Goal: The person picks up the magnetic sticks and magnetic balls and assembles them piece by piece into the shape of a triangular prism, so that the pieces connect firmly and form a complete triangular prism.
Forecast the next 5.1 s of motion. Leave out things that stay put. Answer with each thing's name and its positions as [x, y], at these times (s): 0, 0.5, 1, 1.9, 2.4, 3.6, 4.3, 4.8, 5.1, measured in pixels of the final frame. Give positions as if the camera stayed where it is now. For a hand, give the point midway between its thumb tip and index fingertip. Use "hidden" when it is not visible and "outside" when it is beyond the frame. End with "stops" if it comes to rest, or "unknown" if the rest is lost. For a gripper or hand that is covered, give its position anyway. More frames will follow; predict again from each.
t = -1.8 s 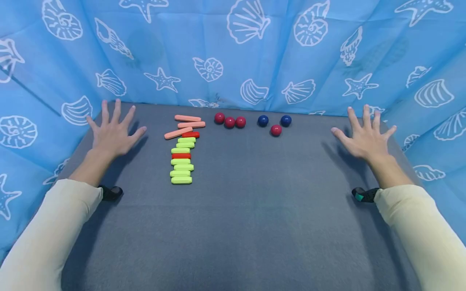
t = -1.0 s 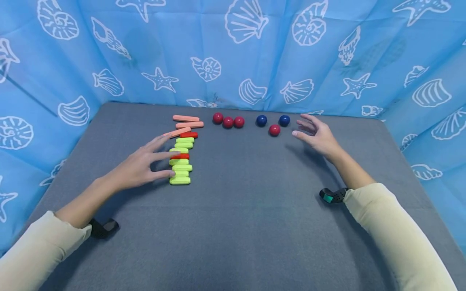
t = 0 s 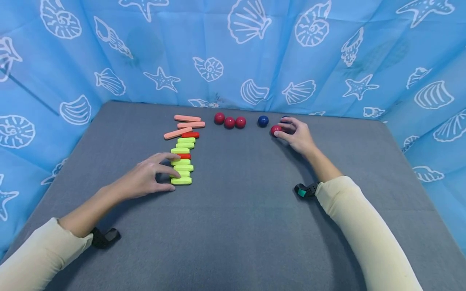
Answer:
red magnetic ball: [276, 131] [276, 133] [274, 148] [265, 164] stops
red magnetic ball: [229, 123] [229, 123] [229, 123] [229, 123] [229, 123] [230, 124] [232, 158] [235, 159] [237, 156]
neon green magnetic stick: [181, 181] [190, 180] [221, 166] [250, 164] stops
left hand: [181, 184] [190, 181] [222, 167] [252, 159] [251, 158] [237, 119] [240, 153] stops
right hand: [283, 126] [283, 129] [281, 145] [271, 160] stops

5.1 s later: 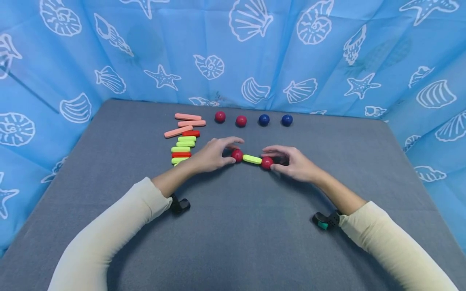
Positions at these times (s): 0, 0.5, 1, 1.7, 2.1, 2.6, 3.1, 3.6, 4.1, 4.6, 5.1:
red magnetic ball: [237, 155] [247, 146] stops
neon green magnetic stick: [181, 173] [181, 173] [182, 172] [180, 174] [209, 167] [248, 169] [253, 168] stops
neon green magnetic stick: [185, 166] [185, 166] [185, 166] [185, 166] [185, 166] [185, 166] [185, 166] [186, 166] [186, 166] [190, 167] [208, 165]
left hand: [244, 152] [230, 151] [186, 168] [181, 171] [209, 164] [250, 164] [254, 164] [210, 158] [184, 164] [193, 166] [211, 161]

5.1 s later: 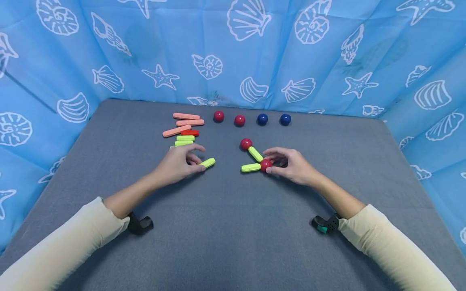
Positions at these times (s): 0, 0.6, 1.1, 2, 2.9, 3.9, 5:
red magnetic ball: [218, 116] [218, 116] [218, 116] [218, 116] [226, 142] [236, 171] [236, 172]
neon green magnetic stick: [207, 164] [237, 151] [239, 151] [238, 154] stops
left hand: [209, 160] [239, 147] [242, 146] [224, 109] [229, 136] [242, 159] [246, 165]

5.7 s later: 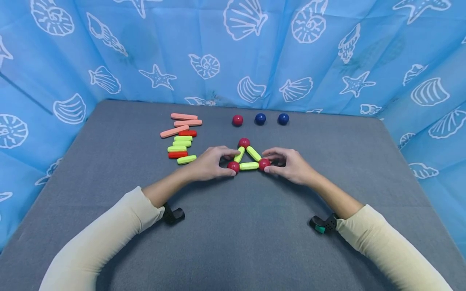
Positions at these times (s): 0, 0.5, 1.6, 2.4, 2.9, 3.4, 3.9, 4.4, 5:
neon green magnetic stick: [186, 159] [186, 159] [194, 158] [246, 130] stops
red magnetic stick: [178, 154] [178, 154] [178, 154] [178, 154] [178, 154] [178, 155] [177, 155] [181, 157] [230, 154]
left hand: [243, 163] [241, 162] [204, 154] [251, 128] [254, 128] [214, 134] [183, 153] [193, 156] [237, 150]

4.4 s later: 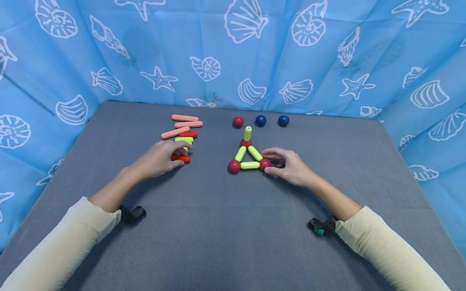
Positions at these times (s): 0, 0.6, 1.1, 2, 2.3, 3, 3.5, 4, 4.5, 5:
red magnetic ball: [238, 122] [238, 122] [238, 122] [238, 122] [238, 122] [238, 122] [238, 122] [238, 122] [238, 119] [248, 123]
red magnetic stick: [181, 158] [230, 155] [236, 159] stops
left hand: [194, 157] [237, 151] [242, 154] [241, 144] [243, 149] [243, 156] [241, 154] [243, 116] [244, 114] [253, 118]

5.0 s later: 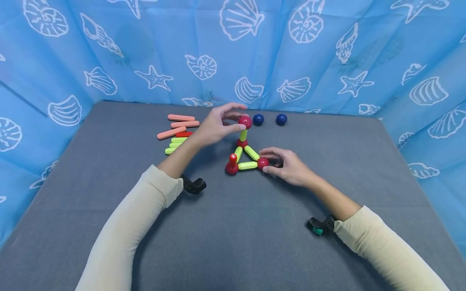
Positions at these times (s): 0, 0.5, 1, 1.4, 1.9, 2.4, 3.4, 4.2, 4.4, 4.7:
blue magnetic ball: [258, 120] [258, 120] [258, 120] [258, 120] [258, 120] [260, 117] [235, 150] stops
left hand: [250, 117] [247, 125] [246, 137] stops
right hand: [266, 161] [266, 161] [266, 161] [269, 131] [265, 115] [267, 113] [240, 148] [250, 149] [261, 153] [263, 160]

